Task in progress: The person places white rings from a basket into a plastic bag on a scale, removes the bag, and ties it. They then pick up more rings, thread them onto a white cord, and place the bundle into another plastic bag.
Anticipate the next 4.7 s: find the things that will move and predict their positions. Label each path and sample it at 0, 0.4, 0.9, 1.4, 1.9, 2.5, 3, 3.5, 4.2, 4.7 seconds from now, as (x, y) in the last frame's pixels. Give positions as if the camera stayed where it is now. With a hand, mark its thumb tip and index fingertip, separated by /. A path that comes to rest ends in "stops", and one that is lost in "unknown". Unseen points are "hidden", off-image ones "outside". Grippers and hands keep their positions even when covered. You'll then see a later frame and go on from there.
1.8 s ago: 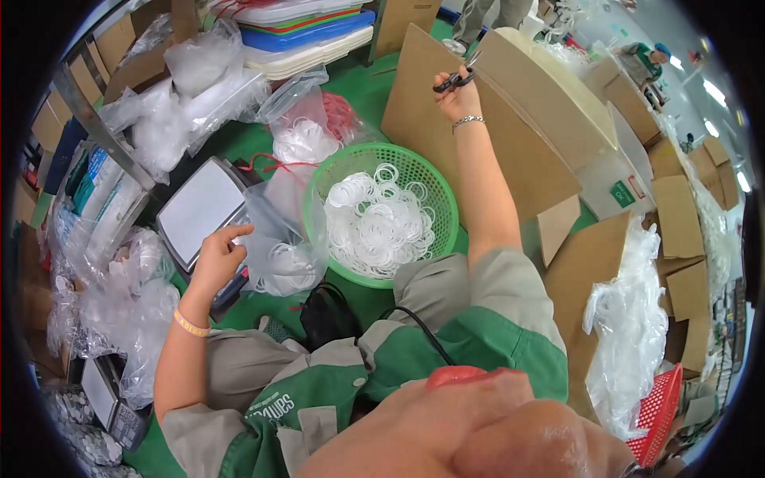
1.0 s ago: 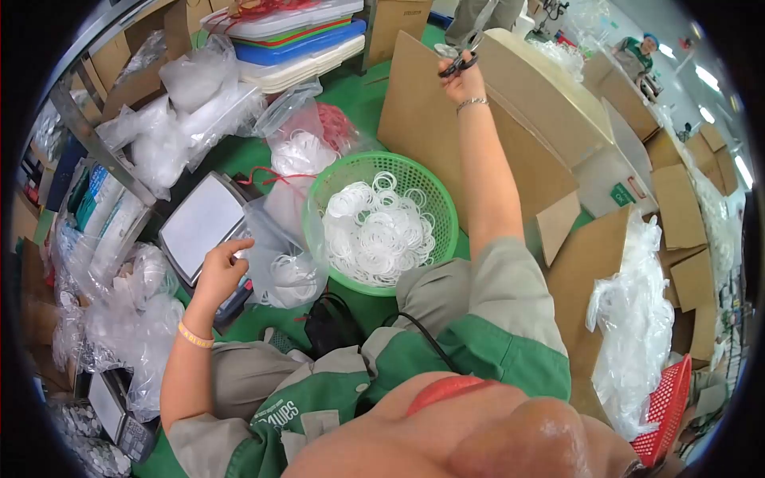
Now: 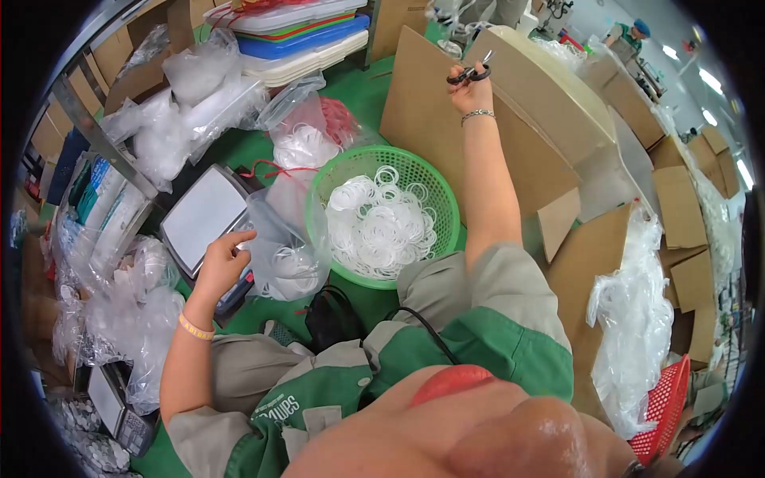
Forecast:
black-handled scissors: (473, 72) (470, 72) (472, 74) (423, 78) (384, 124) (421, 75) (472, 64) (489, 44) hidden hidden
clear plastic bag with white rings: (286, 251) (287, 251) (285, 251) (289, 250) (286, 252) (288, 250) (289, 250) (290, 249) (292, 242) (290, 226)
right hand: (478, 62)/(458, 67) (476, 64)/(458, 69) (477, 65)/(459, 71) (419, 74)/(414, 87) (381, 129)/(389, 137) (426, 75)/(419, 92) (482, 61)/(458, 61) (495, 64)/(487, 61) (406, 229)/(419, 217) (398, 233)/(416, 235)

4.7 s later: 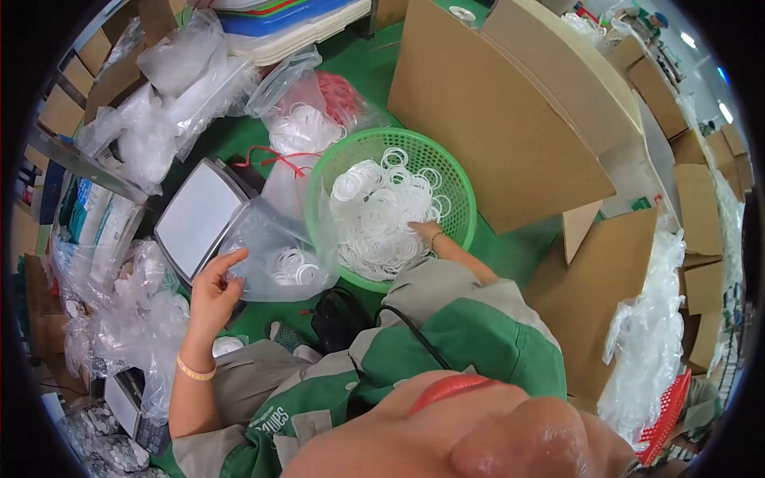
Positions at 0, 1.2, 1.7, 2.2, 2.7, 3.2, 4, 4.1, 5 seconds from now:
clear plastic bag with white rings: (283, 251) (274, 252) (274, 255) (274, 262) (276, 272) stops
right hand: (408, 224)/(427, 224) (383, 241)/(388, 228) (378, 229)/(388, 226) (385, 240)/(395, 229) (406, 239)/(414, 226) (408, 243)/(416, 229) stops

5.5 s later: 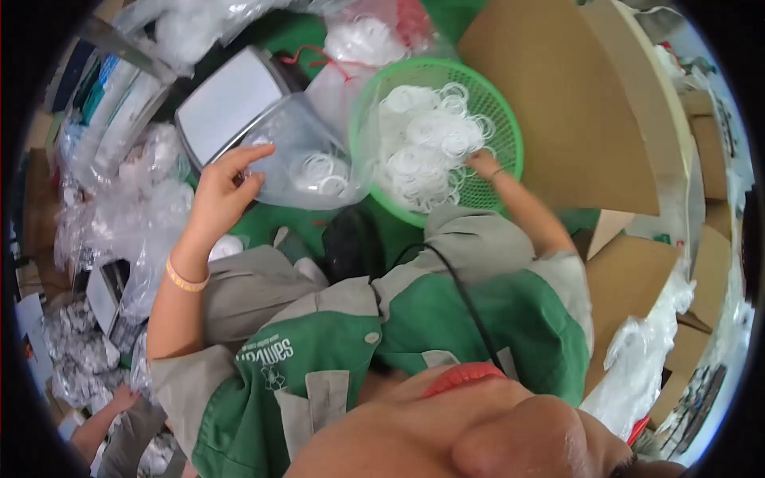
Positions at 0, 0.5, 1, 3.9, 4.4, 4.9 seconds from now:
clear plastic bag with white rings: (311, 155) (307, 131) (305, 139) hidden hidden (208, 118)
left hand: (257, 179)/(269, 148) (260, 151)/(277, 121) (255, 156)/(273, 128) unknown
right hand: (462, 163)/(469, 160) (436, 132)/(464, 109) (438, 124)/(441, 108) unknown

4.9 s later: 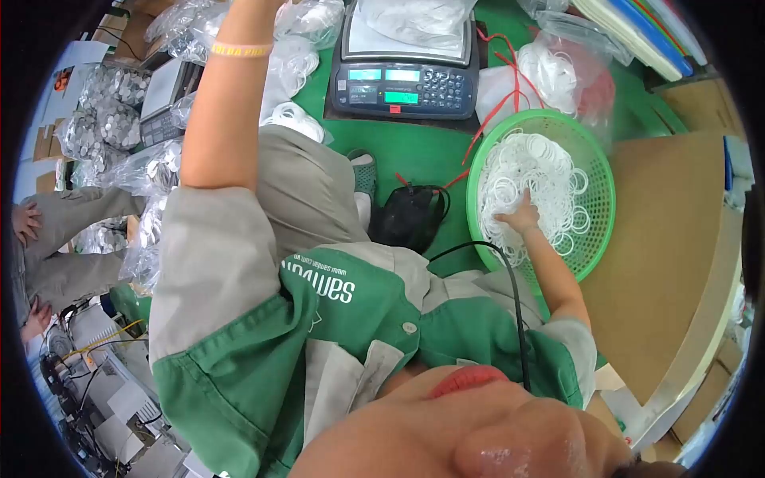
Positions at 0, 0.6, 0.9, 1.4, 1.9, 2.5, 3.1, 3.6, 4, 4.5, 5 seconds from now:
clear plastic bag with white rings: (415, 19) outside outside outside outside outside outside outside (400, 9) (411, 21) (410, 31)
large bunch of white rings: hidden (537, 202) (545, 201) (554, 206) (576, 58) outside hidden hidden hidden hidden hidden
single white ring: hidden hidden hidden hidden hidden (350, 136) (350, 136) (427, 145) (468, 152) (503, 161) hidden
right hand: (497, 218)/(530, 188) (535, 210)/(539, 207) (543, 214)/(544, 205) (558, 210)/(559, 199) (585, 64)/(576, 47) outside (412, 35)/(408, 46) unknown

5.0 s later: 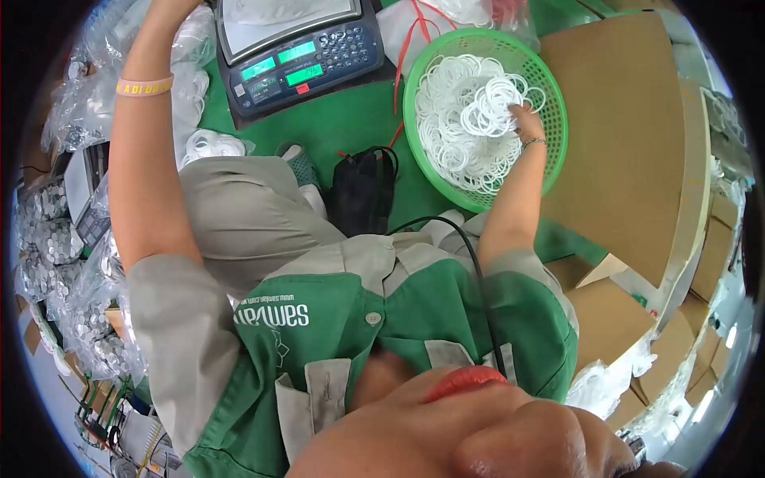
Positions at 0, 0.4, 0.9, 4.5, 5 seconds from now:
clear plastic bag with white rings: (281, 8) (277, 8) outside hidden hidden
handful of white rings: (498, 104) (468, 111) (525, 97) hidden hidden
right hand: (506, 106)/(508, 103) (459, 128)/(465, 118) (518, 97)/(521, 86) unknown

